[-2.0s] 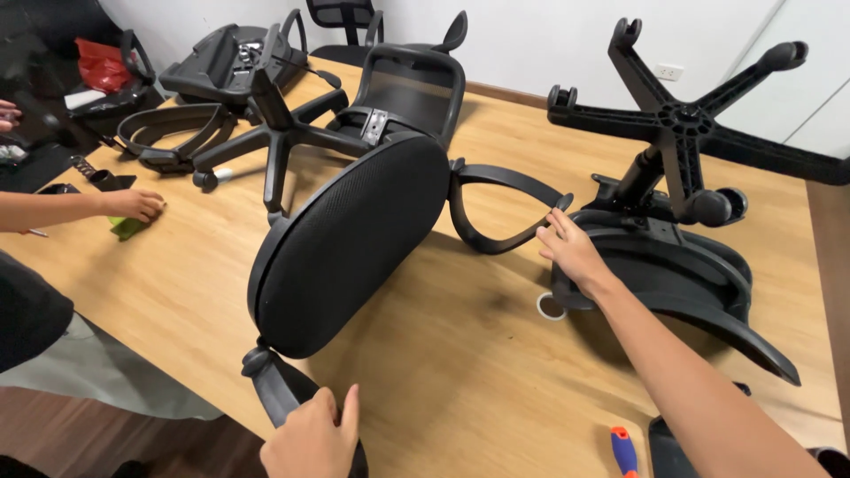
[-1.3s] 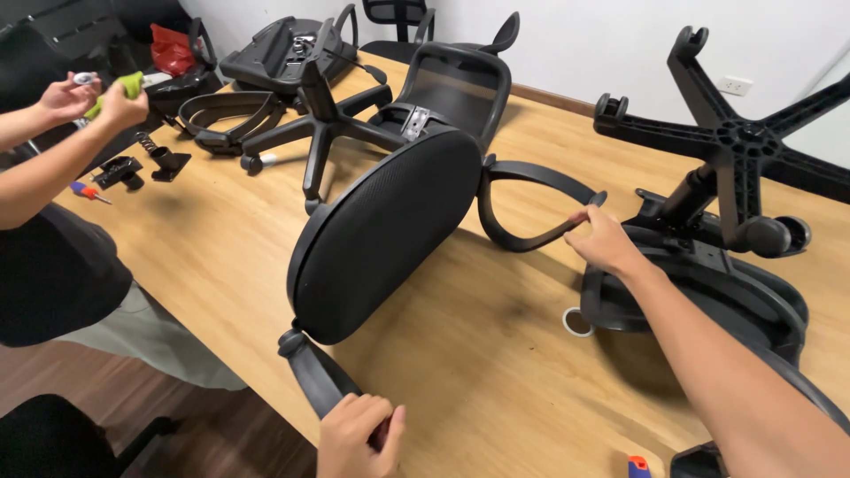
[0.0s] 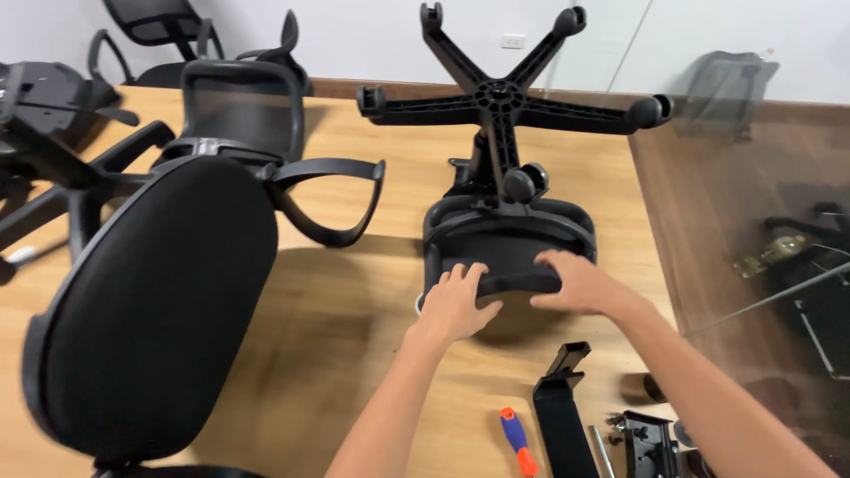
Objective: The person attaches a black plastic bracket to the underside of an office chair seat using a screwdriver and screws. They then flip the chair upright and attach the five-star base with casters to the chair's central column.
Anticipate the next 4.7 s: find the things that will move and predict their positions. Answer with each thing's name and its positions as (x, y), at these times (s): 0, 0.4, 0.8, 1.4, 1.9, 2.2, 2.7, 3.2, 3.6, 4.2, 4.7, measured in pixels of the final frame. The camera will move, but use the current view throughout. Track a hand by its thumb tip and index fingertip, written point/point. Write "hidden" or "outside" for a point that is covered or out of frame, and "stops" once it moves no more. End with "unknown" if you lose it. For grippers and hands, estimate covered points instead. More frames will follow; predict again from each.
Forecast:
black five-star chair base with casters and column: (498, 101) (498, 101) (498, 101) (498, 101) (498, 101) (499, 97) (507, 97) (500, 59) outside (418, 139) (409, 404)
black mesh chair backrest: (509, 248) (507, 245) (529, 253) (564, 238) (574, 262) stops
left hand: (499, 302)/(485, 276) (479, 297)/(482, 280) (512, 293)/(511, 275) (521, 273)/(521, 254) (489, 155)/(501, 171) (513, 135)/(516, 152) (517, 151)/(509, 159) (502, 141)/(495, 142) (504, 118)/(490, 115) (497, 323)/(482, 281) (557, 477)/(536, 429)
right hand: (535, 298)/(539, 256) (558, 294)/(546, 273) (593, 291)/(576, 267) (608, 281)/(598, 256) (588, 142)/(580, 155) (601, 110)/(584, 141) (596, 132)/(586, 135) (607, 113)/(591, 115) (662, 57)/(640, 59) (805, 163)/(726, 154) (813, 363)/(811, 335)

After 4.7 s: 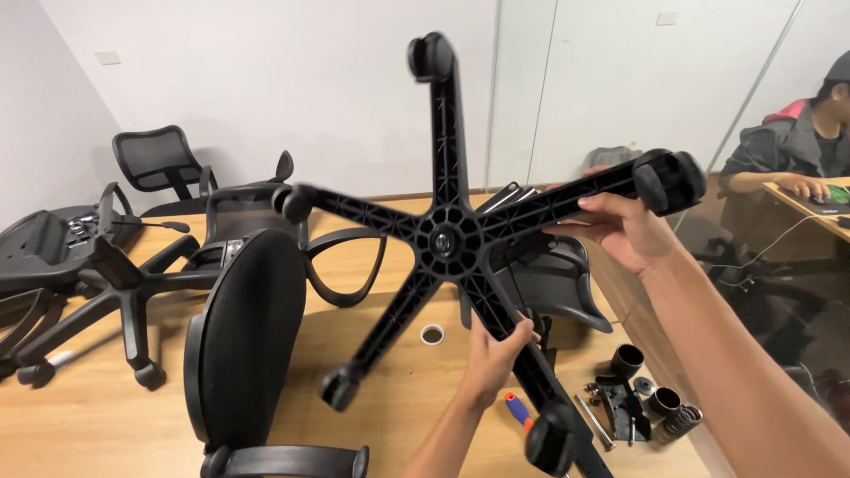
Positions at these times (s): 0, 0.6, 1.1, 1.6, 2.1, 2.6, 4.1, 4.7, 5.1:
black five-star chair base with casters and column: (449, 242) (472, 326) (475, 374) (467, 374) (460, 367) (461, 357) (500, 370) (526, 353) (531, 349)
left hand: (527, 321)/(512, 309) (571, 368)/(548, 354) (567, 387)/(549, 388) (563, 388)/(551, 384) (555, 383)/(545, 385) (447, 368)/(451, 392) (481, 331)/(476, 332) (498, 321)/(492, 324) (499, 314)/(490, 315)
right hand: (587, 201)/(582, 190) (556, 254)/(545, 231) (524, 301)/(505, 279) (507, 299)/(492, 282) (500, 294)/(484, 278) (510, 294)/(495, 272) (595, 322)/(582, 297) (609, 311)/(594, 287) (605, 298)/(591, 278)

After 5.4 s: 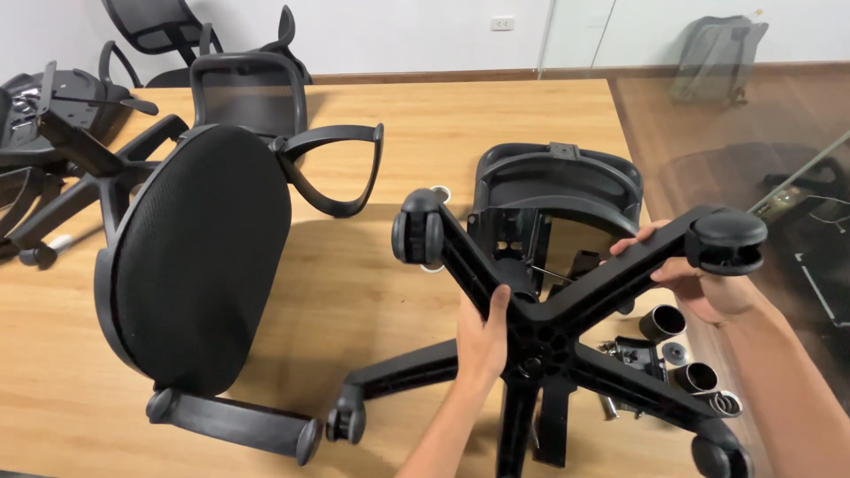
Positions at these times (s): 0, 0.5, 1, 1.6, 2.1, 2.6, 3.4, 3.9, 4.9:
black five-star chair base with casters and column: (534, 351) (530, 384) (504, 422) (493, 437) (481, 434) (488, 419) (497, 398) (486, 406) (486, 406)
black L-shaped bracket: (555, 404) (555, 404) (555, 404) (555, 404) (555, 404) (555, 404) (542, 307) (533, 247) (480, 202)
left hand: (505, 287)/(504, 289) (492, 327)/(497, 325) (476, 378)/(477, 384) (466, 418)/(459, 383) (441, 444)/(455, 398) unknown
right hand: (656, 277)/(641, 244) (651, 315)/(636, 282) (643, 372)/(625, 333) (616, 431)/(580, 369) (536, 351)/(526, 335) (576, 303)/(590, 292) (576, 260)/(588, 256) (586, 219)/(594, 209) (540, 304)/(511, 286)

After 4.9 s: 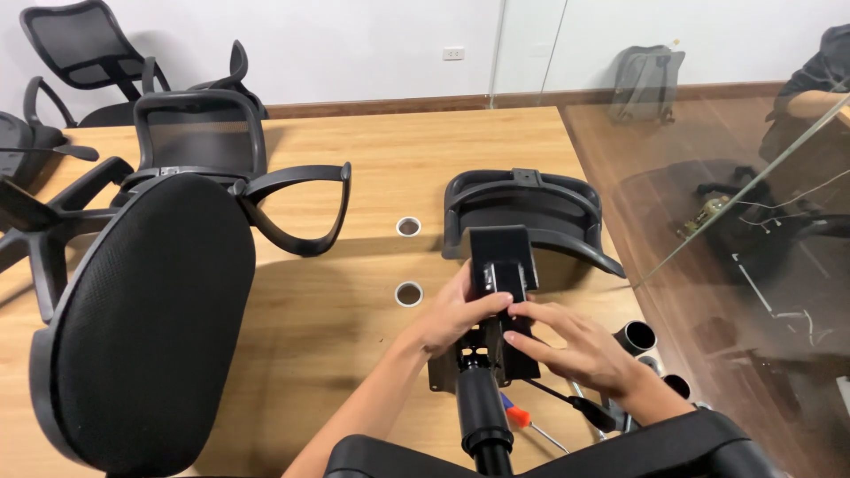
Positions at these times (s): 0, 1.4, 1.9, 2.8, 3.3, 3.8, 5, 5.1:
black L-shaped bracket: (503, 272) (459, 264) (467, 249) (476, 242) (472, 246) (475, 244) (488, 243) (488, 243)
left hand: (506, 298)/(510, 261) (479, 353)/(474, 305) (479, 339)/(472, 284) (476, 337)/(475, 280) (476, 338)/(472, 287) (480, 298)/(476, 282) (548, 269)/(542, 249) (553, 305)/(552, 281)
right hand: (541, 346)/(514, 332) (492, 290)/(482, 269) (493, 285)/(491, 272) (498, 288)/(508, 284) (495, 292)/(503, 287) (495, 289)/(498, 249) (591, 310)/(589, 313) (610, 338)/(609, 346)

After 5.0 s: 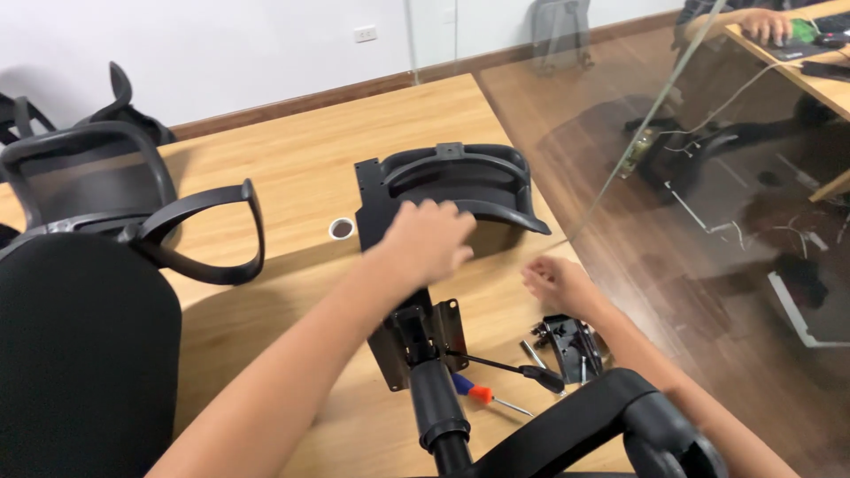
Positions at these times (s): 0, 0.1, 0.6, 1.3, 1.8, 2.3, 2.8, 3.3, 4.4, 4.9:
black L-shaped bracket: (377, 219) (377, 219) (377, 219) (377, 219) (377, 219) (370, 256) (374, 254) (379, 247) stops
small metal screw: hidden hidden hidden hidden (455, 319) (448, 341) (456, 330) (459, 326) (451, 338) (451, 339)
left hand: (468, 248)/(460, 228) (483, 281)/(479, 257) (489, 347)/(501, 331) (471, 297)/(470, 281) (365, 228)/(353, 232) (394, 270)/(406, 268) (406, 287)/(404, 268) (408, 285)/(408, 267) (405, 282)/(403, 261) (403, 281)/(401, 260)
right hand: (527, 275)/(526, 277) (551, 296)/(553, 303) (576, 366)/(580, 358) (563, 354)/(572, 341) (470, 319)/(464, 315) (464, 339)/(449, 335) (463, 330)/(446, 332) (458, 332)/(457, 312) (459, 331)/(453, 335) (460, 333)/(456, 341)

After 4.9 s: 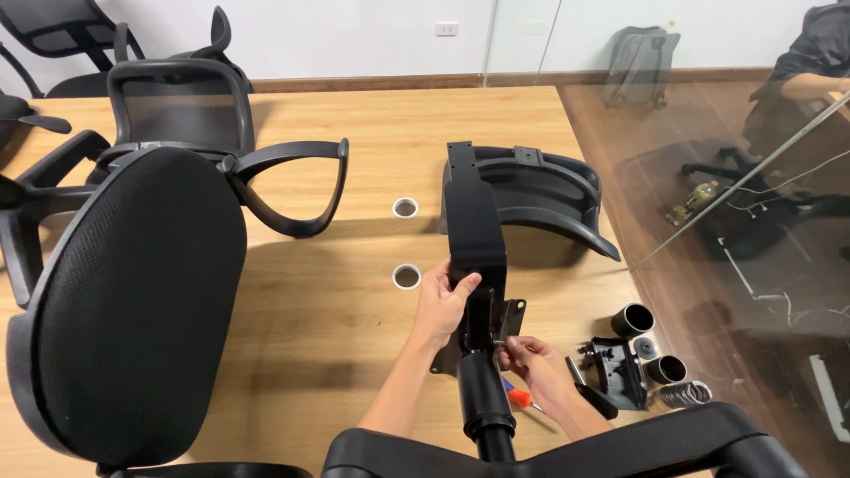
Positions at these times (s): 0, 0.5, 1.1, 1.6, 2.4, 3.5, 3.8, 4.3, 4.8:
left hand: (478, 275)/(480, 254) (479, 275)/(479, 253) (485, 276)/(487, 258) (488, 280)/(490, 262) (488, 279)/(491, 261) (478, 255)/(465, 259) (527, 260)/(510, 269) (559, 350)/(555, 349) (543, 362)/(540, 362)
right hand: (512, 340)/(506, 346) (499, 338)/(494, 347) (504, 340)/(498, 350) (495, 337)/(494, 358) (497, 339)/(495, 353) (551, 328)/(546, 332) (607, 329)/(603, 327) (584, 341)/(584, 334) (580, 342)/(578, 338)

